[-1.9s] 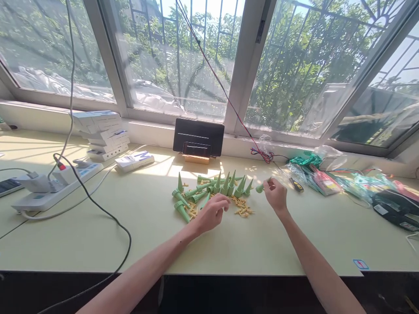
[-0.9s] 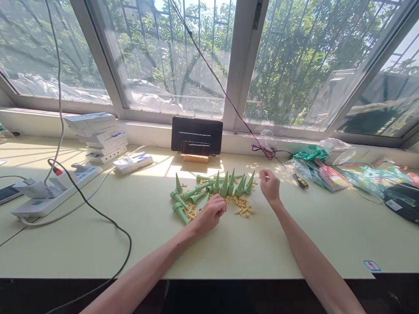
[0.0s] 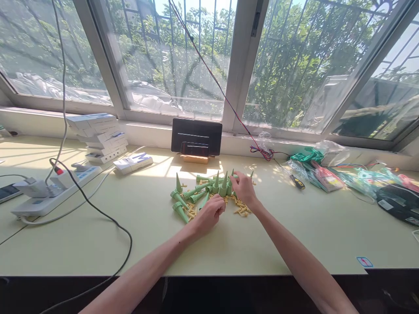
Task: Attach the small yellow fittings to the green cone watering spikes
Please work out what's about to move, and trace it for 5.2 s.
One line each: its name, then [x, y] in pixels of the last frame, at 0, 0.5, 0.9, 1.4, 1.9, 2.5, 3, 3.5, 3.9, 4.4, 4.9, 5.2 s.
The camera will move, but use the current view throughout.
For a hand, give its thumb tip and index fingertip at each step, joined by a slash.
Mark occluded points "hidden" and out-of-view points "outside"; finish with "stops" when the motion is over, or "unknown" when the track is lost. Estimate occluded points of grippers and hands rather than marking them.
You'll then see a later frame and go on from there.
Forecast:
green cone watering spike: [230, 185] [230, 182] [234, 171] [233, 192] [226, 201] [223, 189] [212, 183] [205, 176] [206, 180] [217, 187] stops
small yellow fitting: hidden hidden hidden hidden hidden hidden hidden [207, 215] [208, 215] [212, 212] [216, 210] [219, 208]
left hand: [214, 210]/[218, 215] [214, 213]/[218, 218] [216, 213]/[217, 222] [220, 201]/[226, 208] [226, 208]/[228, 197] [224, 201]/[222, 189] [215, 192]/[213, 181] [210, 185]/[206, 177] [211, 186]/[207, 178] [218, 196]/[217, 186] stops
right hand: [230, 176]/[228, 176] [231, 172]/[230, 179] [235, 161]/[233, 165] [235, 187]/[235, 192] [231, 193]/[231, 201] [237, 189]/[234, 205] [227, 195]/[228, 213] [216, 211]/[214, 208] [210, 223]/[205, 218] [213, 220]/[209, 214] [219, 215]/[214, 211] [219, 214]/[216, 209]

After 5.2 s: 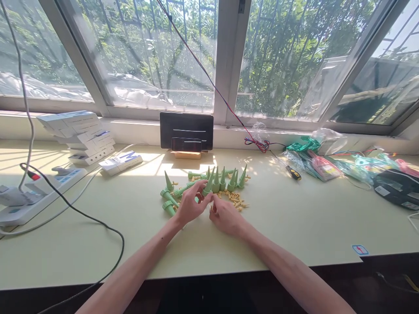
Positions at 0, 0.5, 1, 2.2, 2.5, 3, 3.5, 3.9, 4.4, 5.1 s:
small yellow fitting: [212, 205] [216, 193] stops
right hand: [213, 211]/[209, 206] [218, 196]/[220, 192] [218, 196]/[218, 192] [222, 193]/[220, 190] stops

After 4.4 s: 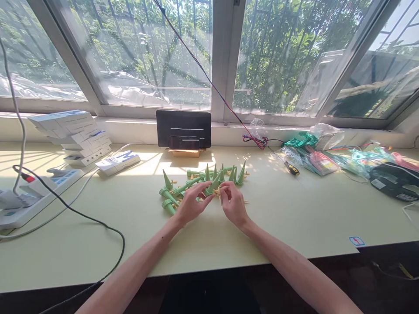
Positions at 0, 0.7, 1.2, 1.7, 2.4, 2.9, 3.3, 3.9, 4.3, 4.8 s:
right hand: [222, 190]/[220, 190] [222, 189]/[221, 188] [220, 187]/[219, 197] [220, 187]/[221, 198] [218, 189]/[221, 199] [217, 191]/[223, 200] [216, 192]/[219, 201] [215, 194]/[215, 202] [215, 193]/[220, 200] [215, 195]/[216, 202]

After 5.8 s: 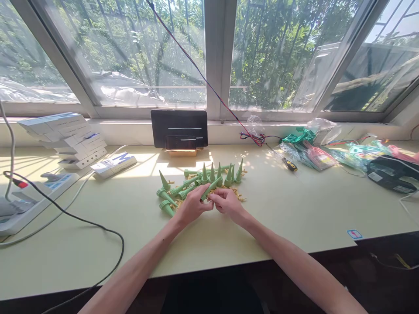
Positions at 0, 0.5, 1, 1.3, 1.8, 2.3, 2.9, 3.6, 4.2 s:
small yellow fitting: [209, 196] [210, 196] [211, 196] [209, 196] [210, 194] [213, 191] stops
right hand: [209, 195]/[215, 203] [210, 196]/[215, 205] [210, 194]/[217, 201] [210, 193]/[216, 203] [212, 192]/[215, 201] [215, 188]/[218, 199] [213, 190]/[219, 201] [214, 190]/[219, 200] [218, 188]/[217, 196]

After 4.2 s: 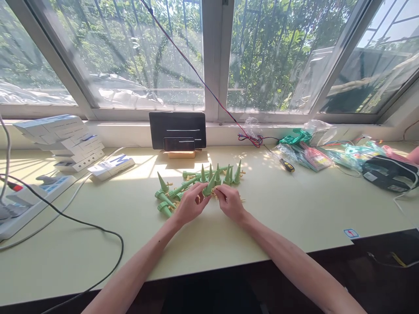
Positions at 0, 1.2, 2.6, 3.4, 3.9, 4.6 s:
right hand: [216, 189]/[215, 198] [216, 192]/[221, 204] stops

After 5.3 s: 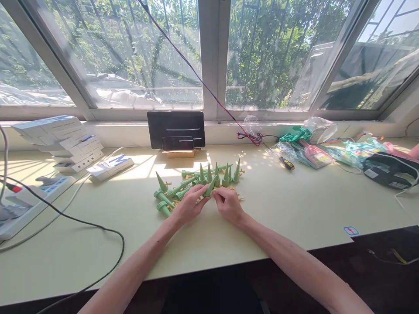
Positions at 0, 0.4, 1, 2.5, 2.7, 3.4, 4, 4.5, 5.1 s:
green cone watering spike: [210, 188] [210, 187] [205, 185] [206, 186] [206, 185] [206, 187] [206, 191] [206, 206] [208, 209]
left hand: [209, 197]/[215, 185] [208, 195]/[215, 181] [209, 193]/[209, 189] [208, 197]/[213, 193] [208, 197]/[211, 196] [209, 196]/[210, 193] [207, 191]/[206, 184] [200, 185]/[200, 181] [198, 184]/[199, 183]
right hand: [214, 192]/[219, 204] [213, 190]/[218, 202] [211, 191]/[210, 191] [210, 196]/[210, 203] [210, 197]/[209, 203] [211, 194]/[209, 195] [210, 193]/[211, 198] [211, 203]/[214, 212] [214, 205]/[218, 211]

